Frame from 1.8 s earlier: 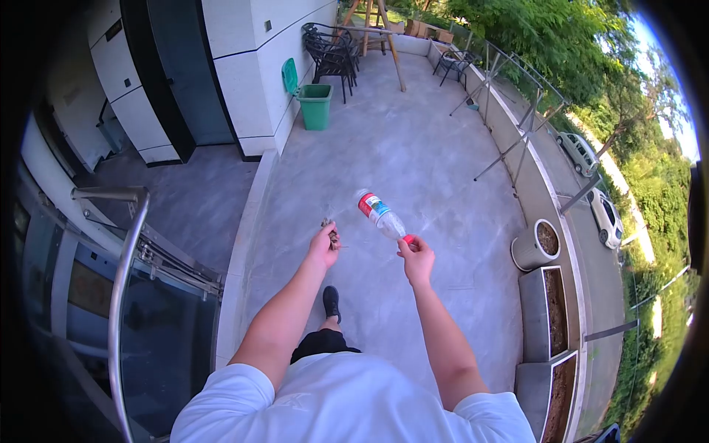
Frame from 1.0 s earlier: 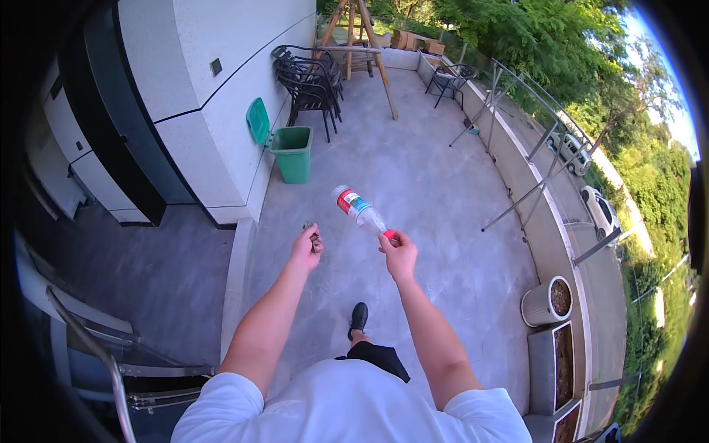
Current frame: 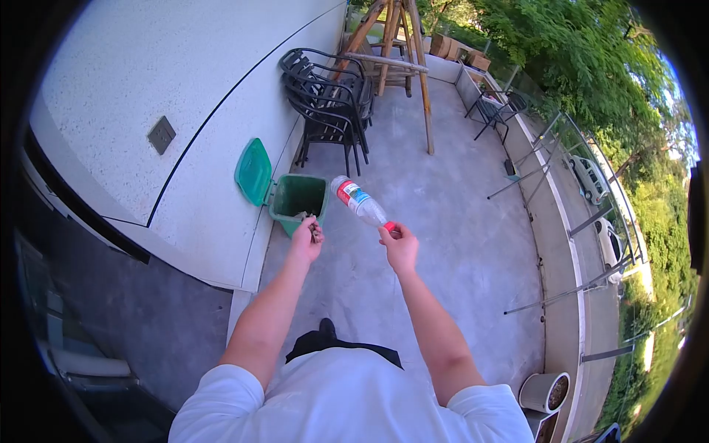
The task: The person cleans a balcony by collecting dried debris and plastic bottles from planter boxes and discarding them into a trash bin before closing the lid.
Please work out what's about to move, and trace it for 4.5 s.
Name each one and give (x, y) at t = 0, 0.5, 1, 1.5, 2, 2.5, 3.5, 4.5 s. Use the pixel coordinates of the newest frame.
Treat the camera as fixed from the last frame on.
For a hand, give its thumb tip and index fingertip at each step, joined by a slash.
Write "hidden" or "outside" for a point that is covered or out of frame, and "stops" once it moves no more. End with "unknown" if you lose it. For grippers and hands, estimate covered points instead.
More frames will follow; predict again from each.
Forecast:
clear water bottle with red cap: (362, 203) (331, 140) (313, 139) (300, 176) (299, 198) (293, 168) hidden hidden
handful of dried plant debris: (310, 228) (295, 167) (278, 162) (288, 187) hidden hidden hidden hidden
left hand: (313, 216)/(313, 220) (294, 157)/(293, 159) (275, 154)/(275, 157) (286, 183)/(286, 184) (293, 197)/(293, 200) (294, 173)/(291, 174) (421, 109)/(421, 112) (449, 82)/(451, 86)
right hand: (383, 229)/(388, 227) (348, 152)/(352, 152) (326, 142)/(330, 144) (304, 176)/(310, 178) (299, 200)/(304, 200) (306, 172)/(306, 169) (459, 134)/(462, 136) (494, 106)/(485, 107)

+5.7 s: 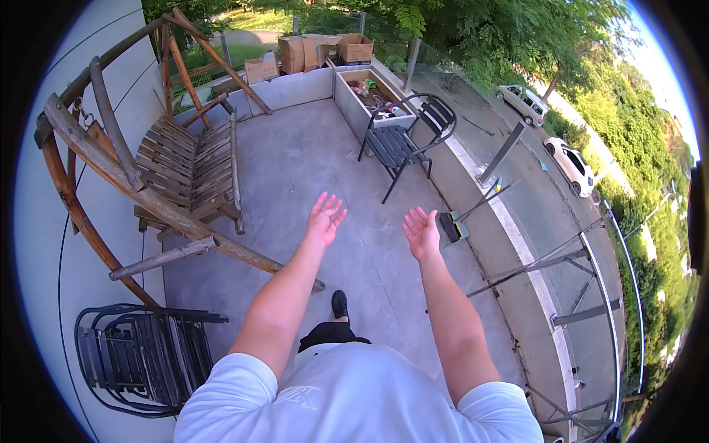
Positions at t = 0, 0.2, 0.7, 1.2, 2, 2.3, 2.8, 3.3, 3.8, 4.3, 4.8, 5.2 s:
left hand: (334, 208)/(326, 192) (325, 177)/(316, 157) (315, 108)/(309, 106) (312, 73)/(311, 74) (311, 46)/(311, 48) (319, 44)/(320, 45) (344, 36)/(345, 37) (357, 32)/(359, 34) (362, 42)/(364, 44) (362, 66)/(363, 68) (363, 81)/(369, 80) (365, 83)/(371, 84)
right hand: (436, 211)/(416, 208) (416, 162)/(399, 164) (383, 101)/(369, 106) (371, 67)/(361, 73) (354, 45)/(348, 51) (358, 43)/(351, 48) (366, 40)/(360, 43) (390, 39)/(387, 42) (386, 50)/(383, 54) (376, 79)/(373, 82) (363, 86)/(367, 87) (364, 89)/(366, 89)

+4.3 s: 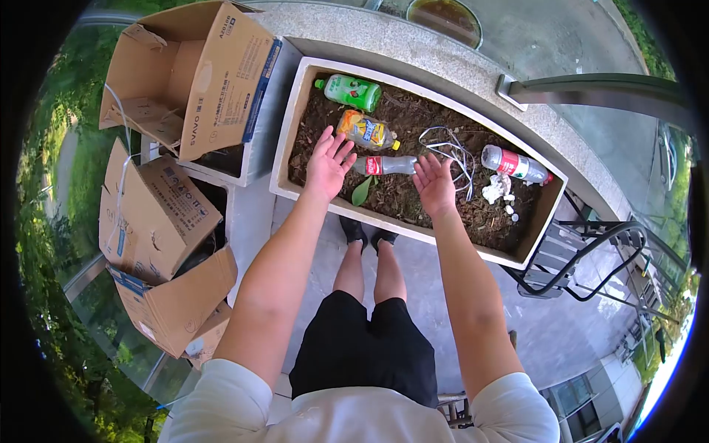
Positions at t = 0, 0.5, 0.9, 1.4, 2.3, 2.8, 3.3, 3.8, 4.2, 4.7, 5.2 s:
orange-label juice bottle with yellow cap: (367, 131) (367, 131) (369, 130) (377, 135) (455, 214) (564, 313) (553, 347) (556, 391) (534, 415) (531, 416) (560, 397)
Coca-Cola bottle with yellow cap: (383, 165) (383, 165) (376, 165) (397, 174) (515, 225) (598, 313) (560, 373) (535, 413) (511, 431) (500, 436) (531, 423)
left hand: (329, 139)/(330, 128) (371, 149)/(375, 123) (366, 130)/(381, 115) (366, 153)/(369, 115) (466, 254)/(458, 197) (568, 373)/(577, 310) (552, 390)/(563, 347) (553, 414)/(561, 389) (532, 429)/(538, 415) (531, 427)/(533, 417) (562, 407)/(562, 397)
right hand: (451, 159)/(428, 155) (398, 172)/(403, 156) (401, 168)/(396, 154) (423, 181)/(422, 168) (509, 273)/(504, 248) (574, 355)/(582, 324) (532, 404)/(544, 378) (515, 426)/(524, 414) (499, 439)/(505, 433) (492, 442)/(496, 437) (527, 428)/(529, 424)

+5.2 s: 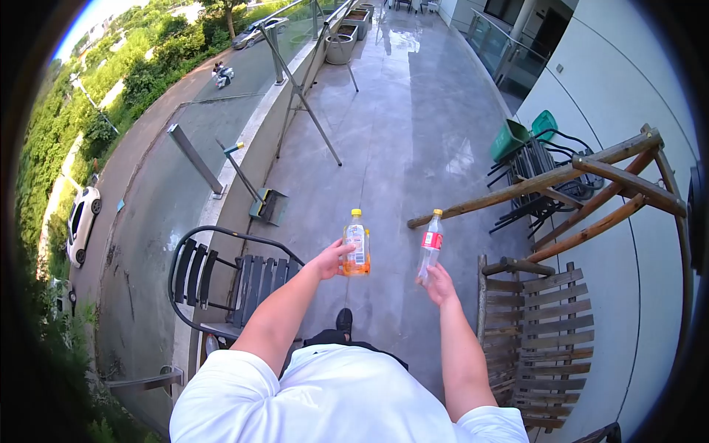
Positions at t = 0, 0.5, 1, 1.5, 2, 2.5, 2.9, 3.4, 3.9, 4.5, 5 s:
orange-label juice bottle with yellow cap: (356, 245) (357, 179) (392, 124) (403, 95) (412, 71) (437, 63) (464, 64) (495, 75) (513, 81) (523, 103) (520, 124)
Coca-Cola bottle with yellow cap: (431, 247) (427, 181) (442, 129) (444, 103) (446, 82) (468, 77) (490, 76) (516, 92) (529, 99) (528, 117) (520, 133)
left hand: (354, 247)/(353, 240) (356, 178)/(354, 177) (392, 122)/(387, 125) (403, 92)/(399, 97) (412, 68)/(409, 73) (437, 61)/(434, 65) (464, 61)/(461, 65) (495, 73)/(493, 77) (513, 78)/(509, 82) (525, 100)/(520, 104) (523, 122)/(519, 125)
right hand: (429, 266)/(425, 259) (427, 197)/(424, 193) (443, 139)/(440, 139) (444, 111)/(442, 111) (445, 87)/(443, 88) (467, 81)/(464, 82) (489, 79)/(487, 79) (515, 92)/(514, 93) (527, 97)/(526, 98) (530, 115)/(528, 117) (523, 132)/(520, 133)

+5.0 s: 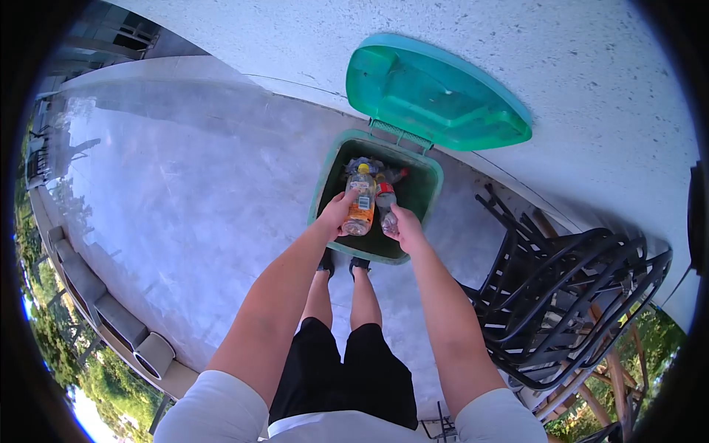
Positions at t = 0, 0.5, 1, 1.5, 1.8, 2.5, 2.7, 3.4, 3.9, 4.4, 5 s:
orange-label juice bottle with yellow cap: (360, 202) (365, 183) (366, 173) (366, 168) (366, 168) hidden hidden hidden hidden hidden hidden
Coca-Cola bottle with yellow cap: (387, 205) (383, 188) (387, 169) (393, 177) (393, 177) hidden hidden hidden hidden hidden hidden
left hand: (355, 187)/(355, 196) (363, 162)/(364, 180) (358, 157)/(363, 170) (377, 178)/(377, 184) (421, 242)/(414, 237) (526, 439)/(524, 420) outside outside outside outside outside
right hand: (393, 203)/(388, 209) (385, 178)/(382, 184) (380, 169)/(378, 172) (381, 205)/(366, 206) (452, 270)/(431, 256) outside outside outside outside outside outside

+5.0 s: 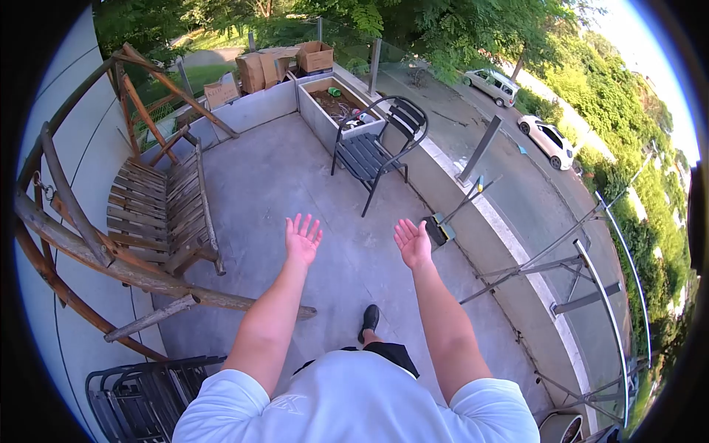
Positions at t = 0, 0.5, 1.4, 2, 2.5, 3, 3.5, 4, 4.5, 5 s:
left hand: (288, 218)/(300, 214) (305, 147)/(315, 147) (258, 91)/(265, 93) (257, 69)/(262, 72) (265, 58)/(270, 60) (279, 46)/(284, 49) (305, 42)/(310, 46) (333, 41)/(337, 44) (341, 42)/(344, 46) (340, 44)/(344, 47)
right hand: (424, 221)/(405, 220) (412, 148)/(395, 152) (331, 88)/(321, 94) (313, 61)/(305, 68) (316, 53)/(309, 59) (323, 46)/(318, 51) (343, 49)/(339, 52) (360, 51)/(358, 53) stops

